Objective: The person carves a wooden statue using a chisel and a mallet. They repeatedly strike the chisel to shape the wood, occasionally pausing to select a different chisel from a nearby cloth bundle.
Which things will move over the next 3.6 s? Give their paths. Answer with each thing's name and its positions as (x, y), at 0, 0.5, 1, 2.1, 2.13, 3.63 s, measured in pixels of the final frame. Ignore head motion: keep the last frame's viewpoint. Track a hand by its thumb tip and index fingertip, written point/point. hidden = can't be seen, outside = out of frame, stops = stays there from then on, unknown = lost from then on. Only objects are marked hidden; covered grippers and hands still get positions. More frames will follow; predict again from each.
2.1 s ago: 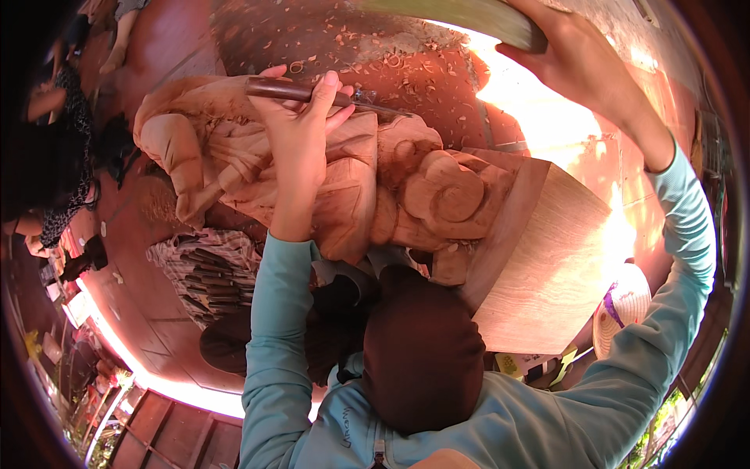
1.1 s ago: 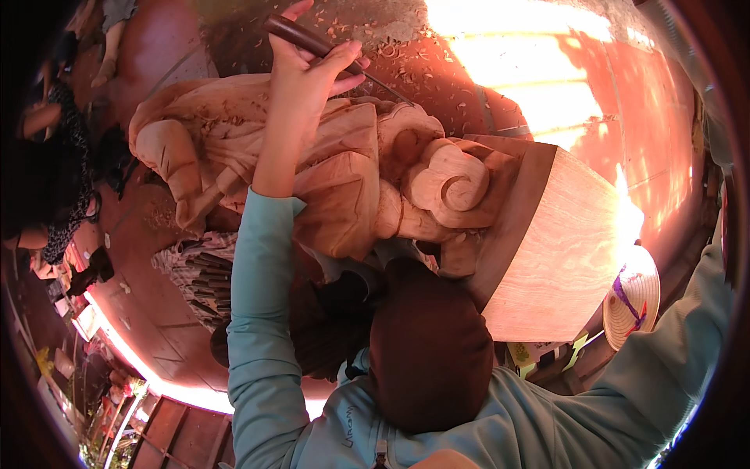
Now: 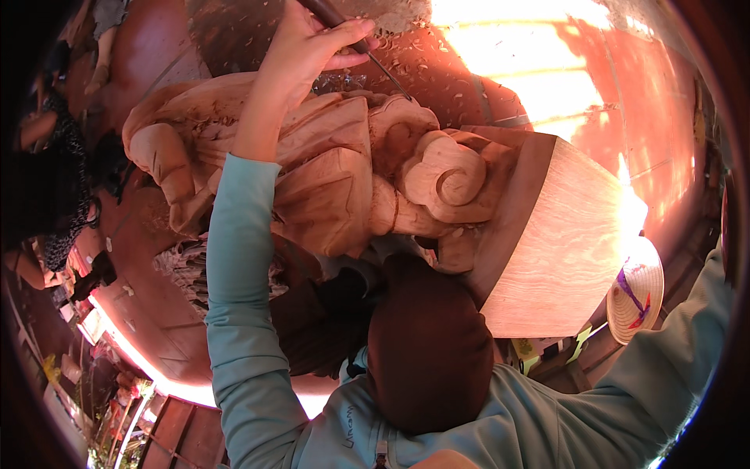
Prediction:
chisel with dark wooden handle: (352, 38) (373, 35) (387, 37) (344, 43) (341, 42) (335, 92)
left hand: (370, 21)/outside (384, 14)/outside (400, 15)/outside (348, 17)/outside (351, 23)/outside (363, 83)/(302, 45)

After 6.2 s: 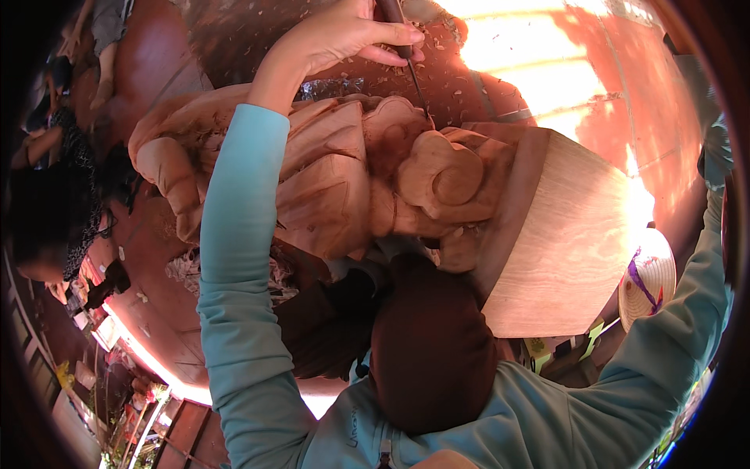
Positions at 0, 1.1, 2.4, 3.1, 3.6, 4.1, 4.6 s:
chisel with dark wooden handle: (405, 49) (438, 46) (485, 84) (490, 83) (479, 77) (445, 55) (393, 60)
long green mallet bar: hidden hidden (576, 51) (582, 53) (607, 56) (603, 39) outside
left hand: (424, 33)/outside (469, 43)/(463, 8) (490, 101)/(527, 51) (493, 102)/(535, 64) (487, 98)/(522, 47) (466, 71)/outside (419, 44)/outside

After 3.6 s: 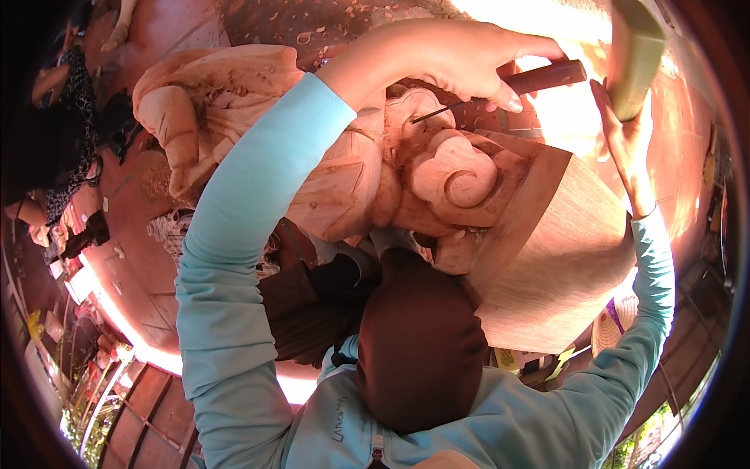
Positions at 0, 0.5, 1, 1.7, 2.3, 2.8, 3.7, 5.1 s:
chisel with dark wooden handle: (507, 87) (480, 60) (427, 53) (386, 61) (388, 65) (386, 67) (337, 74) (330, 106)
long green mallet bar: (628, 94) (627, 77) (610, 28) hidden hidden hidden (244, 42) (248, 65)
left hand: (512, 109)/(553, 68) (501, 79)/(512, 8) (459, 42)/outside (421, 36)/outside (407, 45)/outside (395, 45)/outside (351, 62)/(313, 40) (345, 90)/(299, 75)
right hand: (592, 85)/(610, 55) (596, 74)/(608, 36) (591, 43)/outside outside outside unknown

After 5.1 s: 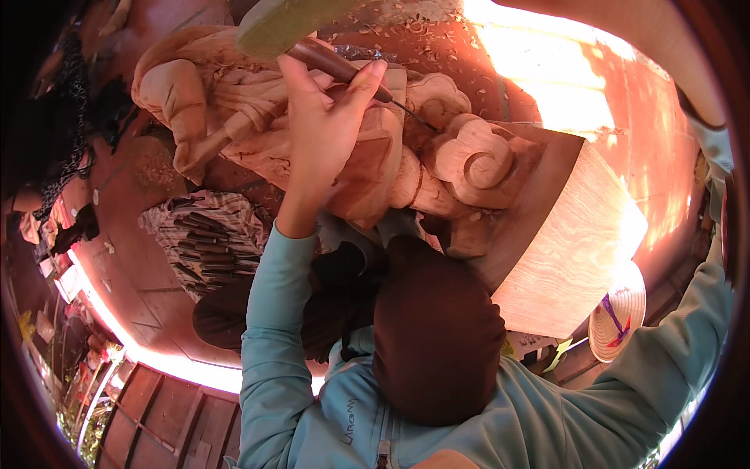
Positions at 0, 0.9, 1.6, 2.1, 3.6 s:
chisel with dark wooden handle: (357, 80) (352, 145) (367, 154) (357, 164) (352, 83)
long green mallet bar: (299, 18) (467, 4) (473, 61) (440, 90) (342, 3)
left hand: (376, 64)/(326, 48) (381, 130)/(315, 131) (392, 145)/(330, 150) (371, 140)/(323, 144) (370, 70)/(340, 74)
right hand: outside (532, 32)/outside (560, 101)/outside (559, 99)/outside (569, 50)/outside

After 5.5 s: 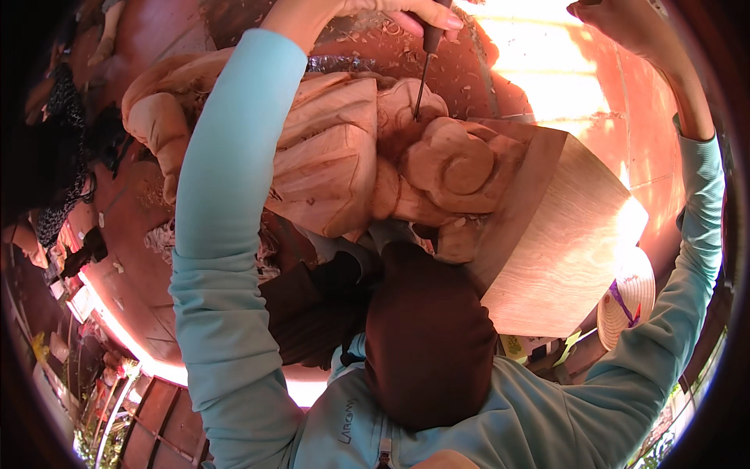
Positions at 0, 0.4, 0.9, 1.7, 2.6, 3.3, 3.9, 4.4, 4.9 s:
chisel with dark wooden handle: (430, 45) (448, 44) (515, 155) (500, 120) (482, 78) (516, 118) (408, 225) (422, 224) (453, 231)
long green mallet bar: hidden (588, 24) (590, 56) (613, 75) (589, 61) (585, 57) (606, 200) (598, 246) (596, 242)
left hand: (459, 26)/outside (471, 30)/(483, 9) (598, 151)/(597, 120) (574, 154)/(560, 123) (558, 71)/(542, 46) (543, 110)/(544, 82) (417, 235)/(410, 180) (419, 228)/(432, 193) (460, 252)/(454, 221)
right hand: (562, 7)/outside (586, 36)/outside (579, 68)/(582, 50) (576, 67)/(583, 70) (569, 68)/(579, 58) (563, 61)/(569, 48) (592, 211)/(619, 171) (581, 226)/(593, 201) (577, 235)/(586, 204)

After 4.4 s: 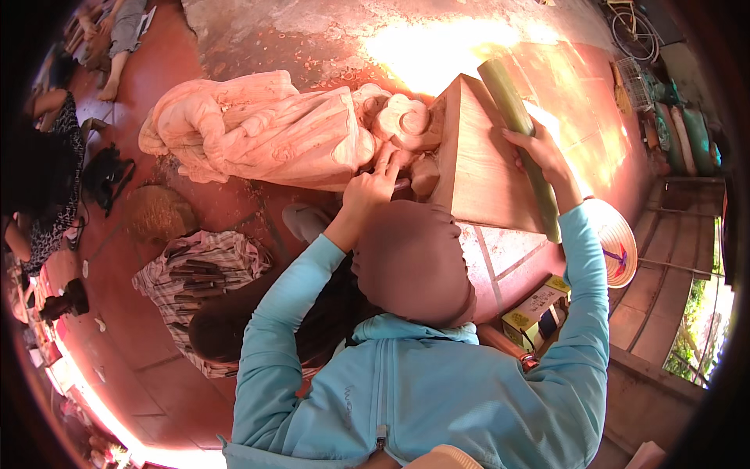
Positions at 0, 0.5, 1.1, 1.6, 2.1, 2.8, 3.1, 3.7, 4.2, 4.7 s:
chisel with dark wooden handle: (398, 185) (419, 158) (454, 96) (460, 85) (459, 85) (453, 79) (447, 72) (434, 62) (421, 57) (413, 55)
long green mallet bar: (526, 143) (525, 145) (548, 143) (556, 148) (562, 140) (561, 117) (555, 105) (544, 65) (525, 39) (514, 20)
left hand: (396, 189)/(399, 158) (429, 169)/(418, 154) (501, 94)/(492, 83) (506, 82)/(494, 68) (508, 82)/(495, 69) (493, 68)/(488, 53) (486, 56)/(477, 43) (467, 38)/(453, 25) (447, 27)/(432, 16) (432, 24)/(418, 16)
right hand: (504, 131)/(508, 120) (507, 142)/(505, 126) (534, 142)/(538, 136) (541, 152)/(548, 143) (546, 147)/(553, 138) (544, 125)/(554, 96) (541, 111)/(549, 80) (534, 76)/(532, 42) (515, 47)/(508, 13) (504, 25)/outside

